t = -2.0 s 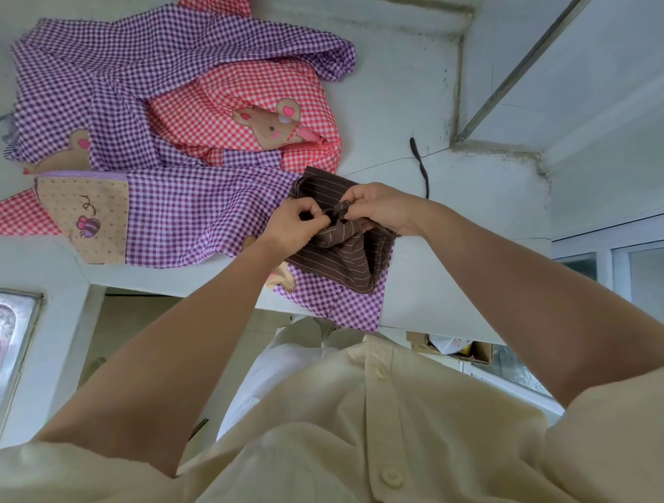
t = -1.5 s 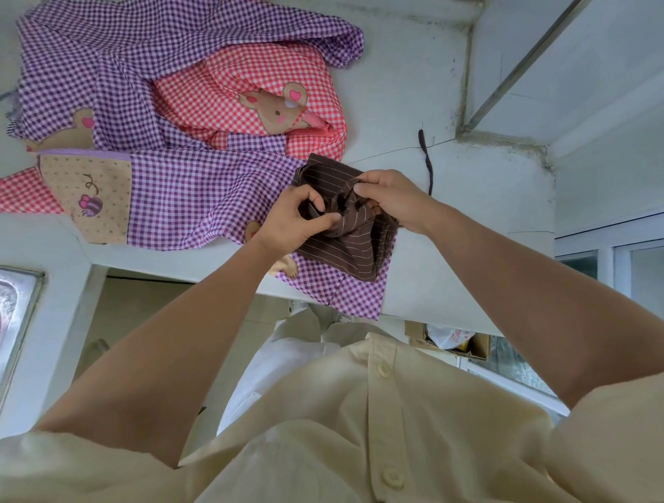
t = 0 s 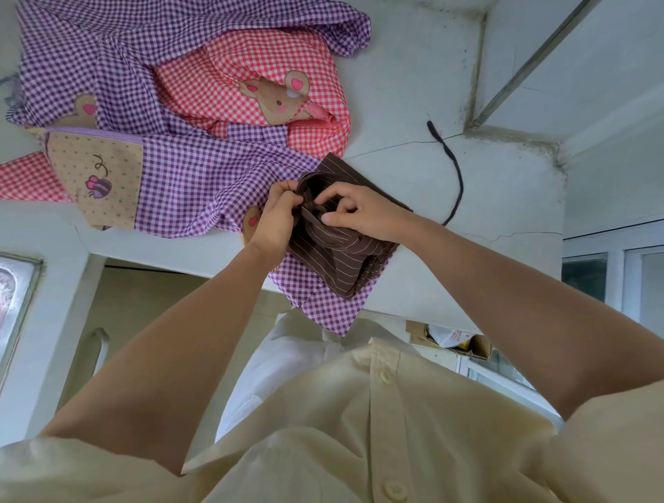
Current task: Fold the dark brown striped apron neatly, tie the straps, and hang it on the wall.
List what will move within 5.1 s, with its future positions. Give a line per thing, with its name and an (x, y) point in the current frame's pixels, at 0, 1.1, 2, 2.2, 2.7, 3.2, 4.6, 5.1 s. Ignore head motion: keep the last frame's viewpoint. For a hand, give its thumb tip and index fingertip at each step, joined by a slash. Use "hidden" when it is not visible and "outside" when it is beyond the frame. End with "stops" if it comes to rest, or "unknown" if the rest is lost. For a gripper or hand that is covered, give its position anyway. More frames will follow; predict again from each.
dark brown striped apron: (343, 230) (344, 230) (360, 213) (362, 212) (358, 214) (350, 192) (334, 198) (334, 194)
left hand: (297, 201)/(304, 191) (316, 207)/(318, 192) (372, 212)/(340, 171) (381, 209)/(342, 168) (332, 199)/(301, 204) (325, 179)/(331, 190) (306, 189)/(288, 171) (319, 199)/(304, 173)
right hand: (321, 216)/(315, 203) (335, 178)/(337, 225) (407, 174)/(401, 175) (395, 175)/(379, 174) (412, 188)/(402, 181) (409, 194)/(394, 183) (371, 213)/(380, 226) (350, 242)/(367, 243)

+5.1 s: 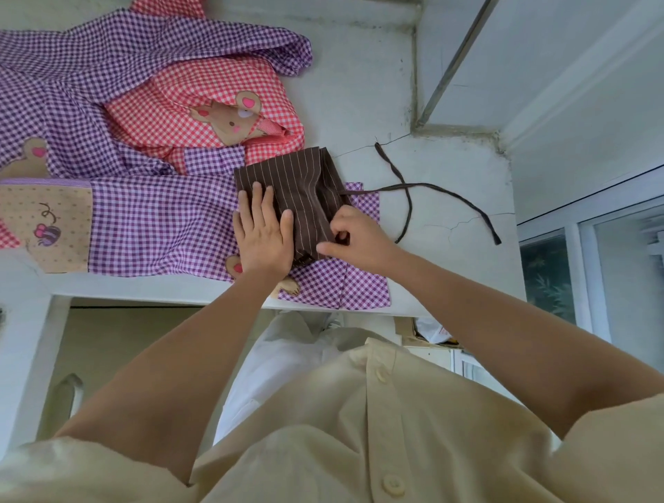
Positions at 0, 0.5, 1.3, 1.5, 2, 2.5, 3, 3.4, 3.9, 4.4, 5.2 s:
dark brown striped apron: (296, 203) (299, 202) (312, 202) (312, 194) (343, 115) (321, 199) (319, 204) (330, 208) (335, 206) (326, 208) (332, 218)
left hand: (281, 210)/(264, 187) (303, 220)/(286, 187) (298, 175)/(272, 156) (291, 156)/(285, 150) (305, 99)/(309, 93) (281, 182)/(285, 200) (282, 180)/(282, 202) (312, 185)/(315, 172) (345, 194)/(337, 193) (344, 192)/(343, 186) (319, 200)/(313, 200)
right hand: (317, 247)/(334, 245) (335, 221)/(347, 216) (331, 214)/(340, 227) (341, 207)/(355, 207) (385, 126)/(391, 115) (352, 200)/(355, 204) (344, 209)/(375, 179) (352, 217)/(389, 215) (357, 229)/(364, 227) (359, 206)/(366, 216) (367, 219)/(369, 220)

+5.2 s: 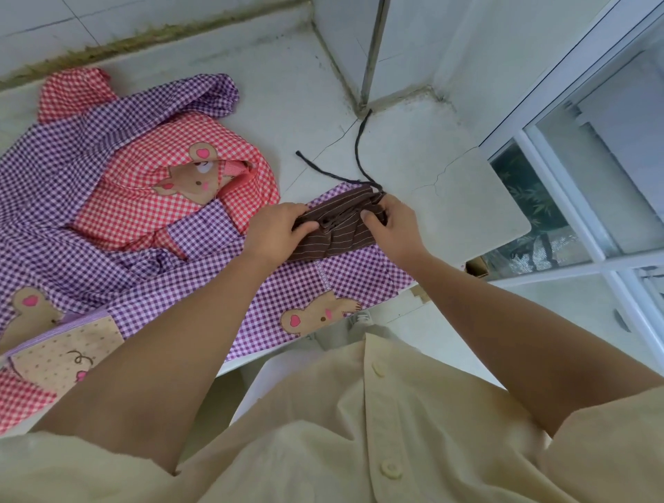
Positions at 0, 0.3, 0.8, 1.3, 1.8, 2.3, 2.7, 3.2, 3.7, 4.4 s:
dark brown striped apron: (334, 225) (341, 225) (337, 189) (322, 192) (312, 170) (301, 194) (307, 176) (309, 137) (322, 196) (325, 193)
left hand: (316, 215)/(309, 217) (320, 208)/(306, 211) (313, 180)/(287, 157) (249, 146)/(251, 159) (319, 179)/(319, 189) (296, 209)/(280, 219) (294, 201)/(285, 186) (288, 166)/(279, 138) (302, 207)/(299, 222) (332, 194)/(296, 179)
right hand: (366, 211)/(366, 211) (374, 211)/(376, 210) (382, 162)/(382, 169) (349, 160)/(351, 156) (353, 162)/(351, 173) (354, 187)/(365, 172) (331, 162)/(349, 138) (333, 141)/(336, 127) (343, 186)/(353, 194) (336, 177)/(349, 182)

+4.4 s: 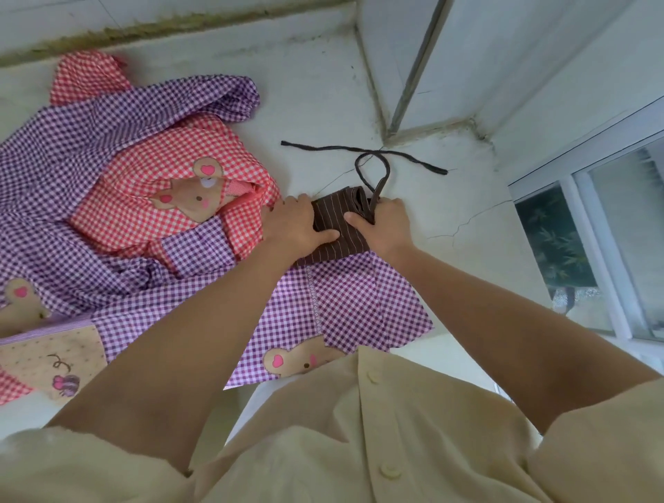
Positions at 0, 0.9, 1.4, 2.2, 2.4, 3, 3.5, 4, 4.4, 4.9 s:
dark brown striped apron: (332, 224) (324, 183) (330, 224) (293, 320) (293, 372) outside (419, 374) (413, 378) (401, 380) (377, 369)
left hand: (338, 229)/(304, 203) (298, 165)/(313, 175) (334, 205)/(326, 196) (273, 283)/(280, 279) (272, 352)/(281, 332) (296, 465)/(330, 433) (364, 441)/(377, 436) (363, 381)/(362, 376) (372, 364)/(369, 350) (344, 359)/(347, 343)
right hand: (346, 210)/(361, 214) (323, 162)/(324, 164) (334, 202)/(325, 201) (345, 276)/(336, 291) (324, 357)/(326, 376) outside (438, 381)/(429, 375) (420, 375)/(427, 390) (413, 393)/(412, 404) (431, 361)/(432, 378)

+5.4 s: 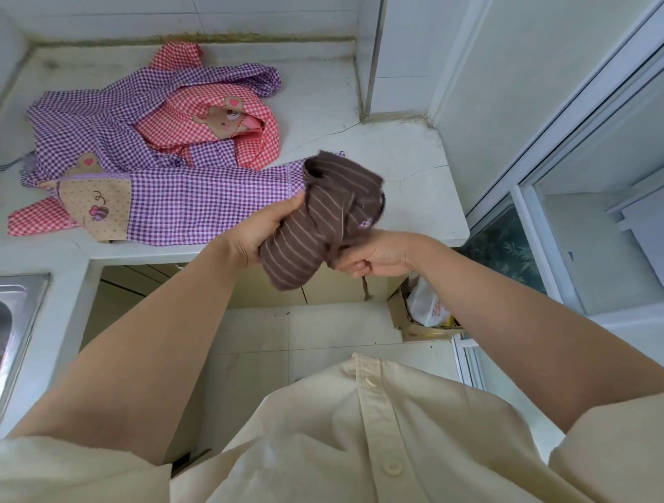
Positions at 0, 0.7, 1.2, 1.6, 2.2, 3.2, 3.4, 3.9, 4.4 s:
dark brown striped apron: (324, 218) (317, 251) (324, 202) (331, 188) (305, 160) (313, 167) stops
left hand: (306, 196)/(327, 217) (320, 216)/(311, 240) (301, 181)/(307, 198) (308, 174)/(321, 180) (275, 164)/(290, 155) (316, 152)/(317, 162) (317, 163)/(321, 160) stops
right hand: (328, 269)/(328, 264) (327, 206)/(325, 200) (331, 201)/(341, 208) (340, 201)/(357, 198) (326, 172)/(307, 159) (326, 167)/(316, 170) (324, 151)/(320, 157) (323, 166)/(322, 162) (323, 166)/(323, 163)

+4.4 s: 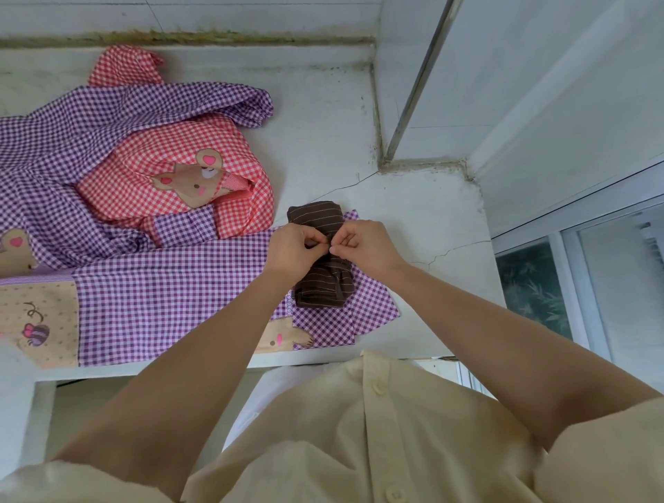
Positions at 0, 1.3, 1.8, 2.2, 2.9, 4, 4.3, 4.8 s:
left hand: (326, 244)/(327, 241) (323, 250)/(325, 237) (322, 251)/(318, 252) (323, 233)/(319, 234) (322, 234)/(324, 232) (320, 238)/(317, 230) (318, 241)/(308, 227) (321, 248)/(317, 238)
right hand: (332, 251)/(332, 247) (332, 245)/(326, 250) (338, 242)/(332, 243) (347, 242)/(343, 242) (336, 238)/(335, 244) (329, 248)/(327, 226) (331, 245)/(324, 230) (330, 240)/(326, 237)

